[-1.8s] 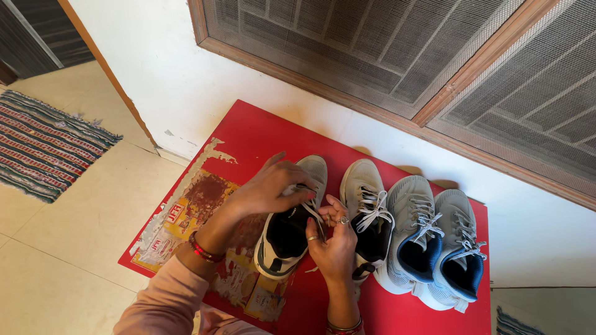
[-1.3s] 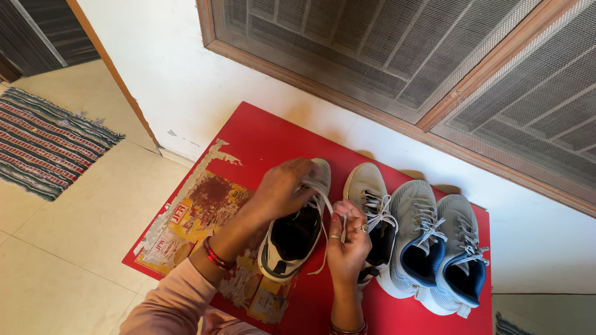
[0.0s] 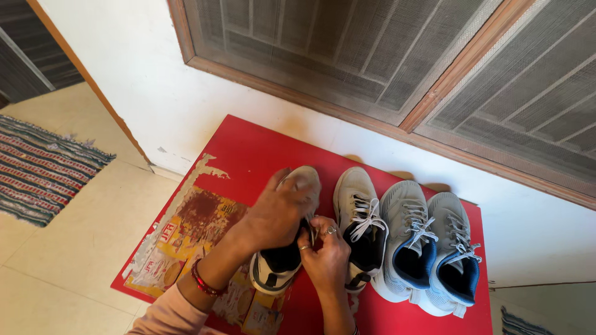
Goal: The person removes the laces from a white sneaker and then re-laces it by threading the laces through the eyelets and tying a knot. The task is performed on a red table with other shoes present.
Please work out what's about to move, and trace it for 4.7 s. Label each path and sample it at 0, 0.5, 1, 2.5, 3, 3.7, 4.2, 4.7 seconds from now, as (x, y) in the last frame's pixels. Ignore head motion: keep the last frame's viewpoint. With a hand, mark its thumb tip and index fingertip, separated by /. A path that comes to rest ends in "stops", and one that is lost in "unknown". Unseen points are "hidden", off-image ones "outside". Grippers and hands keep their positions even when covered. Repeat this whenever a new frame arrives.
off-white shoelace: (308, 221) (298, 198) (302, 207) (281, 216) (283, 216) (284, 218) (278, 214) (286, 214)
left hand: (296, 213)/(308, 199) (288, 178)/(294, 176) (301, 223)/(306, 211) (281, 227)/(274, 219) (278, 228)/(274, 223) (281, 229)/(274, 223) (278, 223)/(276, 220) (280, 221)/(277, 220)
right hand: (304, 230)/(314, 222) (309, 229)/(317, 222) (314, 225)/(317, 214) (292, 209)/(289, 203) (294, 210)/(290, 207) (288, 215)/(281, 209) (284, 217)/(273, 198) (289, 225)/(279, 194)

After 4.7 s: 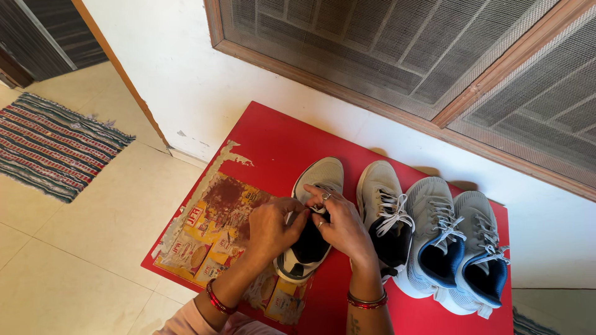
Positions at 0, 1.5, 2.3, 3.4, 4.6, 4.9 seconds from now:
off-white shoelace: (311, 206) (303, 203) (314, 199) (363, 213) (328, 196) (330, 194)
left hand: (305, 212)/(302, 211) (268, 197)/(268, 201) (289, 195)/(296, 186) (370, 230)/(378, 218) (329, 231)/(330, 209) (327, 228)/(330, 208)
right hand: (314, 217)/(305, 185) (309, 215)/(316, 184) (333, 220)/(344, 186) (410, 225)/(407, 213) (340, 218)/(339, 213) (341, 216)/(339, 210)

